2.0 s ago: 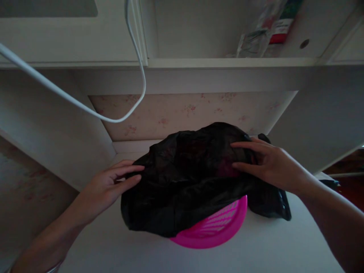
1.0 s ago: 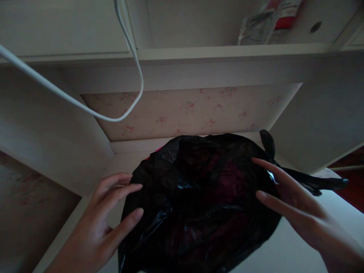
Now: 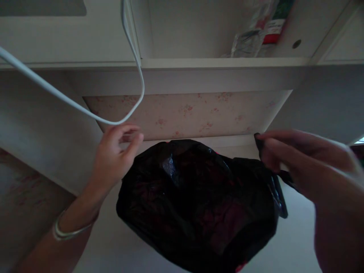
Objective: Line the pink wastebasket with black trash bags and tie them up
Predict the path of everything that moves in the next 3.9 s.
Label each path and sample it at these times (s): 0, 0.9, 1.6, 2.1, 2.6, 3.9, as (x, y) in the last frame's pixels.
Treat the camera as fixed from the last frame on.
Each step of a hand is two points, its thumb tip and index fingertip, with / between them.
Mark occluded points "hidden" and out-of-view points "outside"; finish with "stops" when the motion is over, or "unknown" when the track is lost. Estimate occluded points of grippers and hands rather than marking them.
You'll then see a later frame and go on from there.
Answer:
black trash bag: (196, 203) (203, 198) (192, 204) (191, 199) stops
left hand: (141, 135)/(139, 130) (137, 183)/(137, 172) (131, 217)/(131, 190) (150, 214)/(142, 189) (151, 207)/(147, 191) (157, 148)/(155, 152)
right hand: (262, 153)/(252, 146) (231, 173)/(224, 163) (231, 232)/(215, 198) (235, 181)/(231, 165) (223, 175)/(222, 169) (206, 143)/(204, 144)

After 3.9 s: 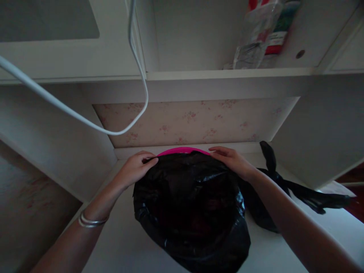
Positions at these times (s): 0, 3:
black trash bag: (191, 209) (179, 213)
pink plastic wastebasket: (189, 206) (180, 216)
left hand: (160, 155)/(158, 158) (124, 187)/(148, 189)
right hand: (210, 151)/(208, 152) outside/(188, 231)

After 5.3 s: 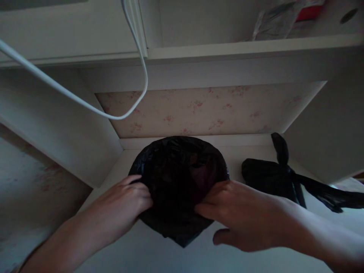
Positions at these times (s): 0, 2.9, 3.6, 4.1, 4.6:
black trash bag: (179, 188) (179, 191) (182, 182) (188, 180) (185, 184)
pink plastic wastebasket: (181, 191) (181, 194) (182, 185) (188, 183) (186, 186)
right hand: (216, 236)/(206, 218) (218, 217)/(213, 217) (214, 213)/(213, 212) (209, 210)/(210, 211) (216, 218)/(217, 211)

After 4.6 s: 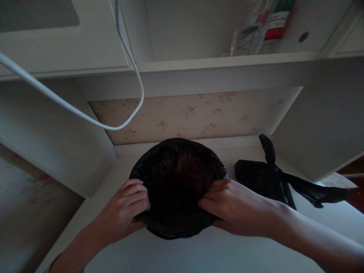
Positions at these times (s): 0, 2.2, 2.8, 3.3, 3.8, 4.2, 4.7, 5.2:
black trash bag: (178, 187) (178, 187) (178, 190) (168, 183) (169, 183) (170, 183) (166, 173) (165, 169)
pink plastic wastebasket: (179, 190) (179, 190) (178, 191) (169, 187) (169, 187) (170, 185) (167, 177) (165, 175)
right hand: (208, 220)/(209, 212) (213, 249)/(210, 230) unknown

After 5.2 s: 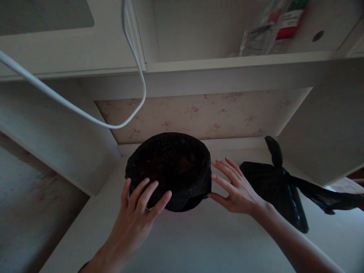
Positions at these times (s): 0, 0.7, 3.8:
left hand: (158, 205)/(172, 201) (168, 219)/(176, 220) unknown
right hand: (210, 192)/(209, 179) (198, 196)/(193, 186) unknown

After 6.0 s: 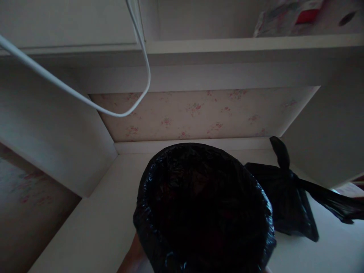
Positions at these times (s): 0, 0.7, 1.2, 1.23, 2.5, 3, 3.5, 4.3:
black trash bag: hidden (200, 214) (191, 186) (191, 187) hidden hidden (118, 193) (116, 196)
pink plastic wastebasket: hidden hidden (203, 236) (203, 236) (203, 236) (210, 198) stops

